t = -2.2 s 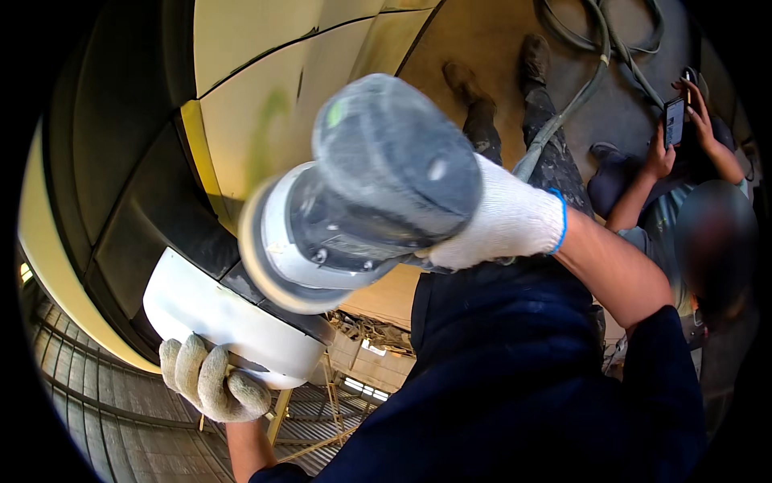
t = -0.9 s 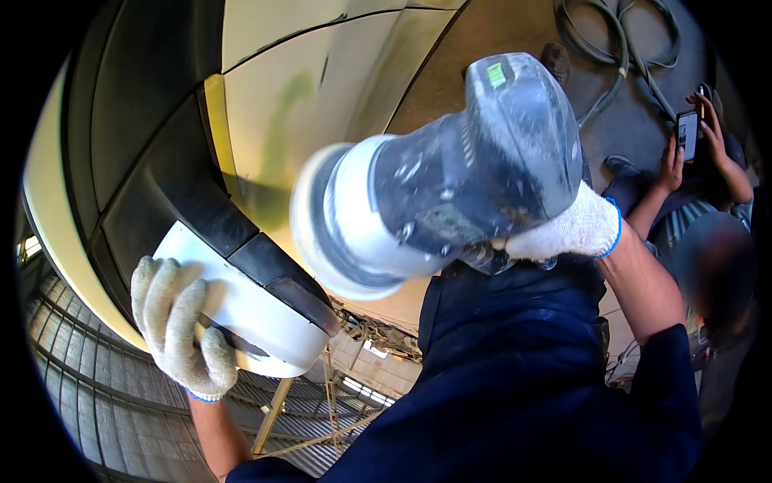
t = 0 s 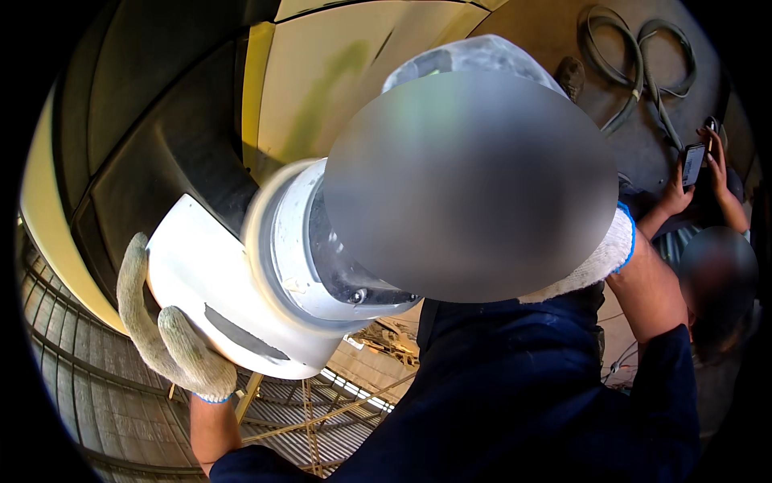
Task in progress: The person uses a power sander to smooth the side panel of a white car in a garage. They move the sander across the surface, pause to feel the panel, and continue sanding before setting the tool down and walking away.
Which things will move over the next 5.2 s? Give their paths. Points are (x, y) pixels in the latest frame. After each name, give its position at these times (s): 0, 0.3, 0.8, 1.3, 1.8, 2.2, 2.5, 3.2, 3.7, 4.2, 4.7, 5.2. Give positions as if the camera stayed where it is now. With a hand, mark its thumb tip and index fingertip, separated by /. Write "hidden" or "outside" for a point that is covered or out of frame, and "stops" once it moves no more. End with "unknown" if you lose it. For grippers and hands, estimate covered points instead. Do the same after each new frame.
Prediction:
grey and black orbital power sander: (416, 199) (412, 184) (405, 175) (483, 175) (521, 168) (531, 162) (539, 161) (549, 210) (506, 250) (510, 252) (465, 227) (405, 198)
left hand: (156, 315)/(131, 247) (156, 314)/(131, 246) (156, 313)/(130, 248) (265, 312)/(246, 258) (312, 329)/(280, 285) (289, 357)/(285, 323) (249, 376)/(216, 331) (319, 357)/(309, 349) (308, 380)/(284, 386) (585, 204)/(621, 150) (423, 242)/(402, 217) (390, 222)/(392, 210)
right hand: (479, 281)/(446, 229) (474, 276)/(441, 225) (478, 263)/(445, 216) (527, 258)/(508, 173) (560, 251)/(543, 177) (568, 238)/(556, 198) (555, 229)/(548, 195) (529, 265)/(548, 233) (510, 294)/(533, 252) (508, 293)/(528, 255) (470, 283)/(494, 243) (376, 258)/(383, 234)

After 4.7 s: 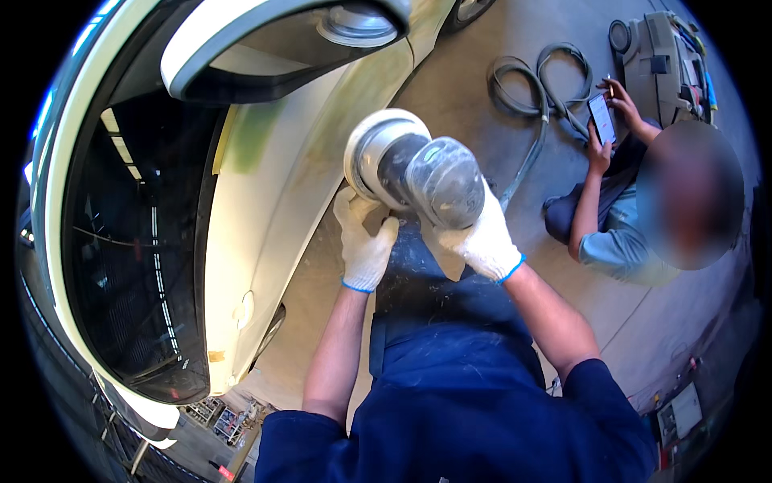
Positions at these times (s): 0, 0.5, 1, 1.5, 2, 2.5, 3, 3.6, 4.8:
grey and black orbital power sander: (416, 173) (359, 165) (321, 162) (272, 133) (273, 170) (300, 150) (280, 194) (280, 212) (329, 95)
left hand: (379, 215)/(357, 190) (344, 213)/(346, 208) (326, 209)/(326, 196) (300, 169)/(304, 154) (314, 189)/(318, 172) (322, 184)/(322, 162) (321, 206)/(329, 188) (321, 223)/(326, 204) (343, 152)/(345, 133)
right hand: (435, 223)/(445, 169) (333, 219)/(339, 197) (304, 209)/(317, 186) (281, 189)/(307, 141) (280, 218)/(301, 175) (289, 204)/(310, 160) (284, 235)/(298, 185) (284, 246)/(300, 198) (315, 158)/(328, 130)

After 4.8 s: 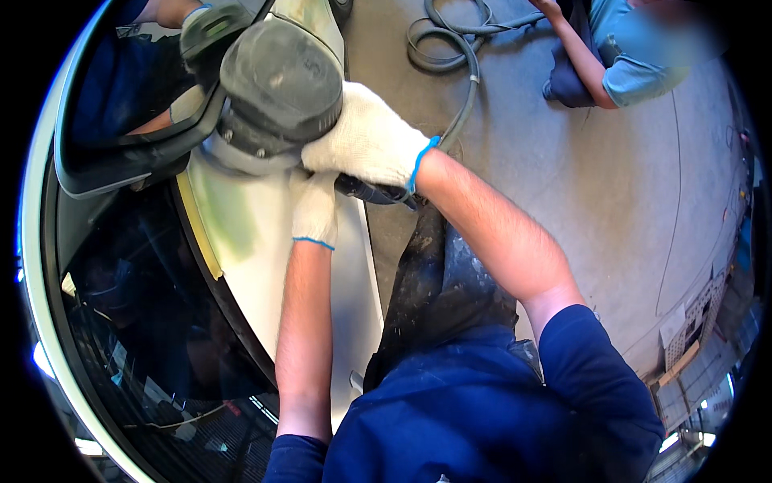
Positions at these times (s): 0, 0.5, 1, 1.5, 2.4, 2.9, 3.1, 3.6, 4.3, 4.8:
grey and black orbital power sander: (275, 103) (304, 269) (289, 170) (306, 249) (279, 152) (300, 154) (305, 179) (303, 235) (267, 182) (325, 253)
left hand: (337, 155)/(324, 142) (357, 256)/(346, 235) (338, 194)/(328, 178) (325, 243)/(330, 225) (337, 189)/(329, 166) (347, 211)/(340, 194) (346, 227)/(343, 205) (355, 269)/(347, 250) (313, 226)/(305, 208) (368, 267)/(357, 248)
right hand: (305, 161)/(298, 126) (344, 293)/(318, 229) (328, 220)/(310, 162) (344, 280)/(316, 220) (281, 230)/(290, 149) (282, 251)/(298, 170) (289, 270)/(303, 193) (298, 302)/(313, 223) (270, 245)/(288, 166) (338, 312)/(335, 241)

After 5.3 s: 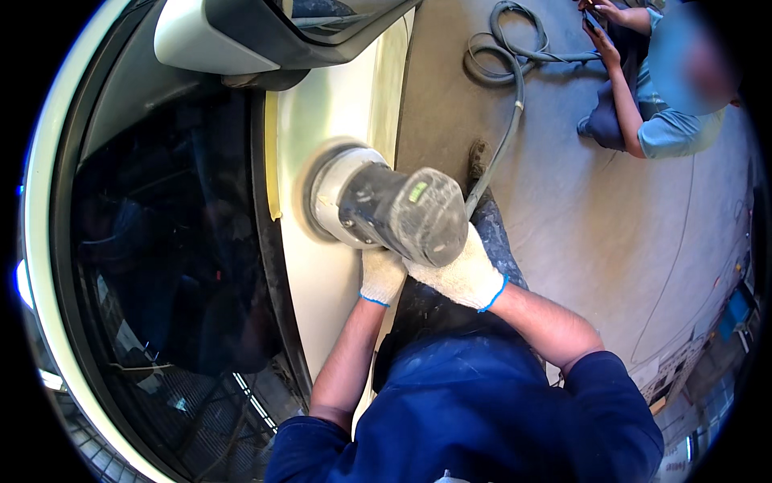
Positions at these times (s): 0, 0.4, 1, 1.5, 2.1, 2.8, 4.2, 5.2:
grey and black orbital power sander: (384, 208) (374, 134) (357, 234) (354, 194) (365, 252) (370, 141) (346, 231) (358, 227)
left hand: (399, 234)/(397, 214) (388, 192)/(386, 166) (388, 256)/(381, 232) (386, 206)/(388, 181) (406, 266)/(401, 243) (395, 174)/(390, 155) (400, 218)/(387, 201) (399, 225)/(385, 204)
right hand: (398, 261)/(401, 211) (376, 214)/(388, 165) (383, 286)/(389, 211) (381, 243)/(395, 160) (392, 290)/(402, 205) (393, 196)/(400, 130) (391, 252)/(387, 179) (398, 258)/(398, 185)

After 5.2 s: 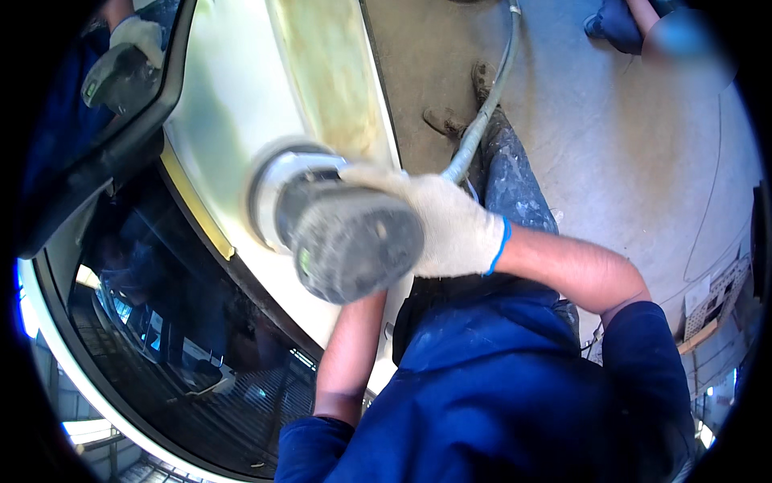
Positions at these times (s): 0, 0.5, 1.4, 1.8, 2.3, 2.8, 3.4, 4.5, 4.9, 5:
grey and black orbital power sander: (332, 223) (254, 70) (425, 114) (397, 90) (296, 103) (278, 124) (285, 63) (260, 42) (329, 255) (319, 248)
left hand: (387, 200)/(370, 177) (356, 120)/(336, 98) (273, 146)/(221, 95) (270, 123)/(210, 76) (312, 265)/(281, 222) (303, 286)/(289, 256) (304, 288)/(294, 257) (300, 287)/(284, 279) (246, 310)/(233, 303) (257, 319)/(234, 308)
right hand: (375, 257)/(348, 172) (306, 127)/(289, 67) (452, 149)/(451, 114) (436, 144)/(429, 93) (340, 149)/(325, 93) (334, 145)/(313, 99) (329, 107)/(325, 68) (290, 108)/(293, 59) (366, 278)/(345, 213) (364, 266)/(338, 206)

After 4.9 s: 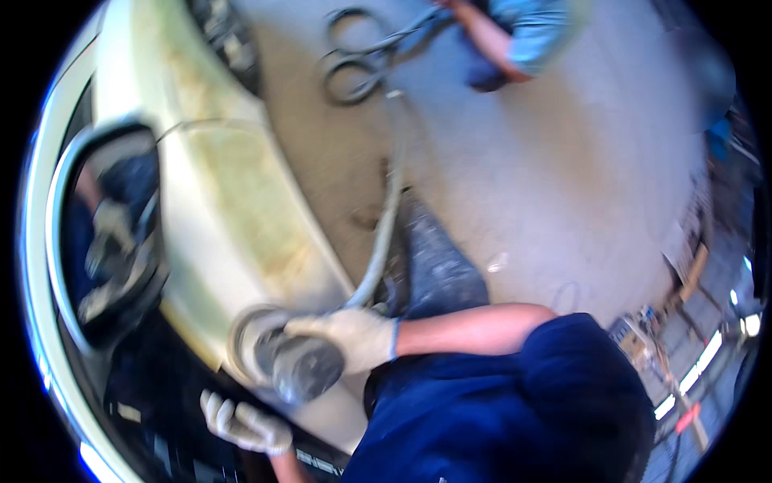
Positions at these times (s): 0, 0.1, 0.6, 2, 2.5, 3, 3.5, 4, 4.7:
grey and black orbital power sander: (287, 357) (280, 354) (214, 277) (395, 210) (397, 200) (381, 213) (370, 226) (388, 219) (338, 238)
left hand: (242, 407)/(231, 403) (250, 410)/(233, 406) (274, 411)/(245, 397) (219, 302)/(165, 267) (262, 347)/(206, 315) (286, 339)/(240, 310) (265, 288)/(211, 262) (226, 254)/(177, 234) (320, 364)/(275, 352)
right hand: (317, 367)/(289, 327) (315, 359)/(284, 322) (257, 299)/(235, 259) (426, 238)/(421, 202) (424, 230)/(421, 193) (422, 237)/(413, 200) (422, 255)/(403, 206) (431, 258)/(411, 193) (397, 247)/(354, 200)

